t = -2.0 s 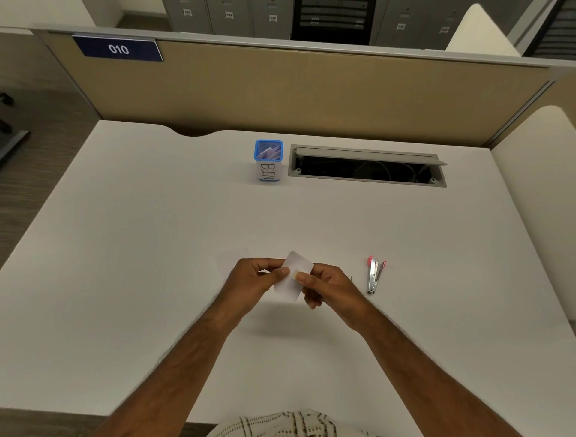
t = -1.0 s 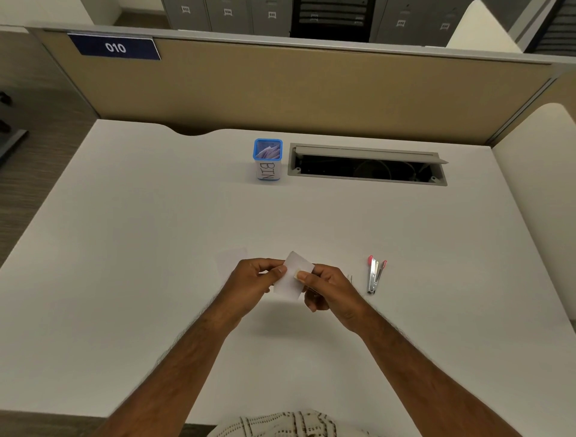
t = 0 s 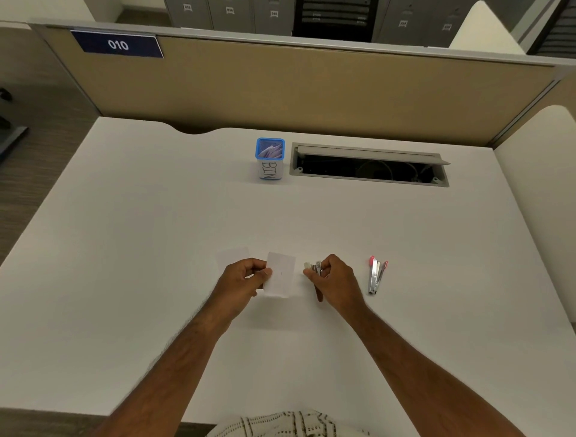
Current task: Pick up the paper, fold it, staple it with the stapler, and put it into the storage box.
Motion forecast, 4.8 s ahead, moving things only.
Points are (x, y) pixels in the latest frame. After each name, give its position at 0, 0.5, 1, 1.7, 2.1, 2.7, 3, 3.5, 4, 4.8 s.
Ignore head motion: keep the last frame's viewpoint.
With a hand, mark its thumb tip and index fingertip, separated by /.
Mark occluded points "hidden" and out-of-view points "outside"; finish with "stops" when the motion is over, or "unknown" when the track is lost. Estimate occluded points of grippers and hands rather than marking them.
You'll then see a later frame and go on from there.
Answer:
small white paper: (279, 275) (279, 274) (282, 268) (305, 233) (315, 215) (307, 203) (308, 208) (328, 208) (321, 207) (297, 228)
left hand: (266, 268)/(271, 267) (265, 268)/(270, 267) (268, 264)/(274, 263) (277, 234)/(287, 238) (286, 216)/(285, 227) (323, 235)/(307, 234) (345, 253)/(327, 227) (300, 198)/(293, 212) (294, 211)/(295, 220) (265, 270)/(232, 246)
right hand: (305, 269)/(323, 274) (303, 269)/(321, 271) (302, 248)/(313, 258) (327, 231)/(322, 231) (344, 208)/(355, 201) (332, 221)/(312, 220) (334, 213)/(319, 230) (356, 206)/(340, 217) (347, 209)/(347, 212) (315, 231)/(316, 228)

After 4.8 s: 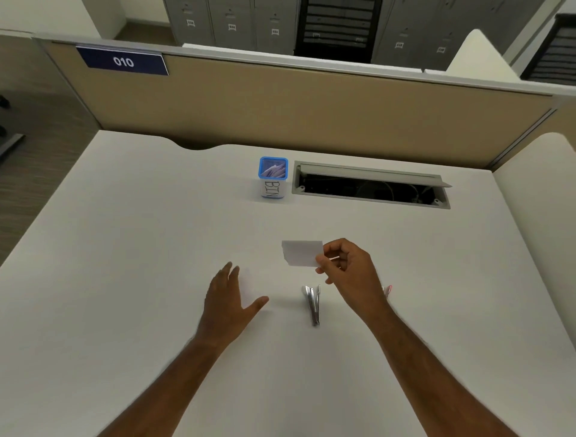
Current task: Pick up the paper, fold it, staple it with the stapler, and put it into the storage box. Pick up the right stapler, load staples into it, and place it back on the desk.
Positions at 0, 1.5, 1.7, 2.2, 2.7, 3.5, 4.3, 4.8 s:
small white paper: (302, 253) (275, 164) (270, 165) hidden hidden hidden hidden hidden
pink-tipped stapler: (388, 291) (388, 291) (388, 291) (388, 291) (388, 291) hidden (380, 291) (360, 289)
left hand: (267, 295)/(233, 268) (253, 289)/(230, 264) (253, 289)/(230, 264) (253, 289)/(229, 264) (251, 288)/(229, 265) (300, 305)/(283, 279) (299, 312)/(290, 281) (320, 297)/(323, 289)
right hand: (321, 257)/(322, 254) (284, 153)/(282, 157) (278, 153)/(278, 158) (279, 163)/(275, 158) (299, 174)/(299, 177) (354, 279)/(361, 280) (374, 298)/(388, 308) (356, 292)/(366, 306)

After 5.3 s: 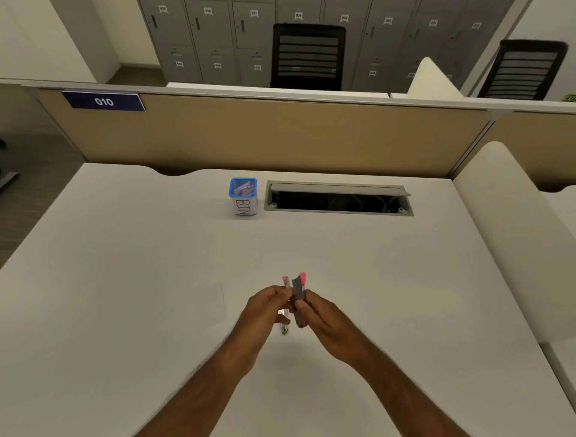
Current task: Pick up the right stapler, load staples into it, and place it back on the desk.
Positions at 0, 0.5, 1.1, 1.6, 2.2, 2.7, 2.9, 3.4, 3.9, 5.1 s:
pink-tipped stapler: (297, 296) (286, 304) (281, 311) (283, 315) (289, 308) (293, 303) (294, 303) (288, 304) (274, 305) (281, 310)
left hand: (286, 287)/(297, 291) (279, 294)/(283, 299) (276, 301)/(275, 310) (277, 305)/(280, 310) (268, 300)/(270, 299) (258, 301)/(262, 299) (258, 303)/(262, 299) (265, 305)/(267, 297) (276, 311)/(278, 301) (278, 316)/(279, 304)
right hand: (298, 299)/(289, 307) (289, 308)/(287, 317) (280, 315)/(281, 321) (279, 318)/(286, 327) (296, 304)/(295, 304) (305, 306)/(305, 297) (305, 308)/(306, 297) (315, 297)/(314, 310) (281, 298)/(298, 312) (298, 305)/(301, 316)

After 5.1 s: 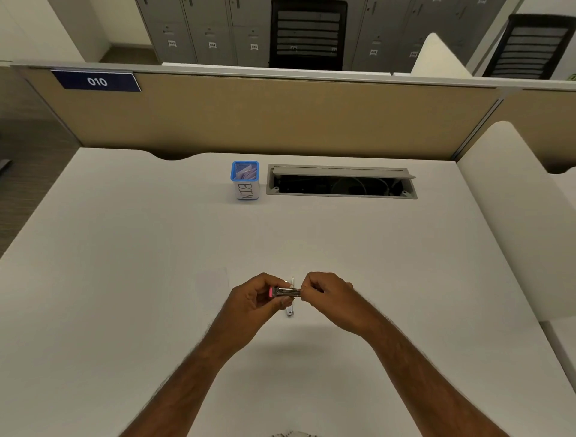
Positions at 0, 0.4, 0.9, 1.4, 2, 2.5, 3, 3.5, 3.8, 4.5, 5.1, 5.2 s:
pink-tipped stapler: (289, 292) (291, 291) (289, 293) (290, 296) (280, 283) (279, 278) (282, 277) (286, 277) (288, 278) (282, 281) stops
strip of staples: hidden hidden hidden hidden (327, 294) (325, 293) (329, 293) (334, 284) (333, 261) (284, 279) stops
left hand: (285, 298)/(287, 286) (284, 299)/(283, 286) (287, 299)/(287, 287) (283, 301)/(283, 290) (255, 291)/(255, 281) (255, 286)/(254, 276) (258, 285)/(258, 275) (261, 285)/(261, 275) (263, 285)/(263, 275) (267, 289)/(266, 279) stops
right hand: (306, 287)/(309, 298) (312, 293)/(304, 300) (301, 289)/(305, 298) (312, 293)/(304, 299) (334, 287)/(330, 289) (322, 297)/(331, 298) (329, 297)/(333, 297) (335, 289)/(333, 283) (334, 264)/(335, 259) (283, 281)/(281, 279) (288, 282)/(291, 281) (289, 282)/(292, 283)

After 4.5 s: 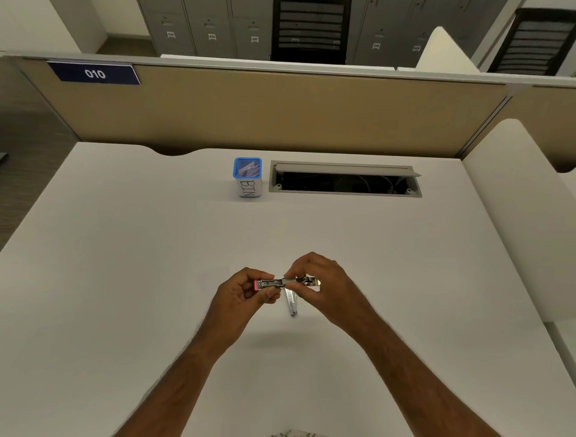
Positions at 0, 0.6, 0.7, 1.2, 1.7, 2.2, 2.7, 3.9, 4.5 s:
strip of staples: (290, 280) (288, 283) (289, 284) (283, 280) (271, 279) (266, 278) (271, 284) hidden hidden
right hand: (288, 282)/(286, 280) (294, 284)/(297, 282) (295, 284)/(298, 285) (294, 284)/(294, 286) (292, 279)/(288, 264) (300, 273)/(299, 269) (296, 285)/(290, 284) (309, 286)/(310, 281) (296, 303)/(291, 281)

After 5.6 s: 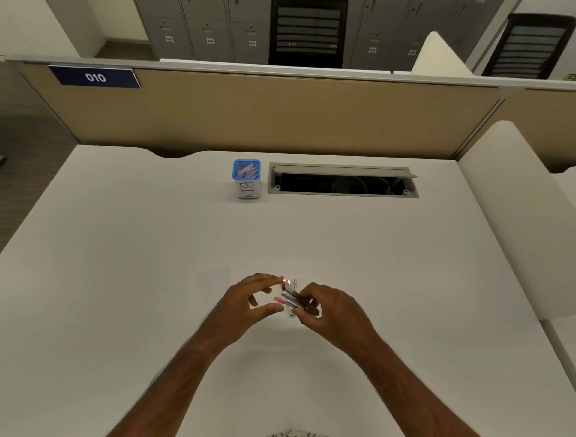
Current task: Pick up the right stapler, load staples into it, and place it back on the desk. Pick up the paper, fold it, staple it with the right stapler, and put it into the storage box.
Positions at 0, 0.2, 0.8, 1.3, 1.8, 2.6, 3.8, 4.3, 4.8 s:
pink-tipped stapler: (296, 299) (314, 294) (340, 290) (338, 289) (341, 286) (346, 281) stops
small white paper: (213, 287) (213, 287) (217, 284) (217, 284) (240, 279) (285, 287) (288, 292) (289, 292) (288, 305)
left hand: (283, 306)/(284, 279) (267, 301)/(266, 283) (218, 285)/(199, 268) (222, 295)/(208, 282) (250, 293)/(236, 269) (265, 269)/(271, 272) (280, 288)/(273, 273) (282, 283)/(282, 274) (280, 287)/(284, 291)
right hand: (295, 310)/(302, 301) (312, 306)/(327, 308) (333, 296)/(348, 304) (330, 291)/(351, 299) (316, 291)/(323, 290) (296, 283)/(294, 278) (291, 279)/(290, 288) (292, 279)/(291, 288) (289, 290)/(289, 296)

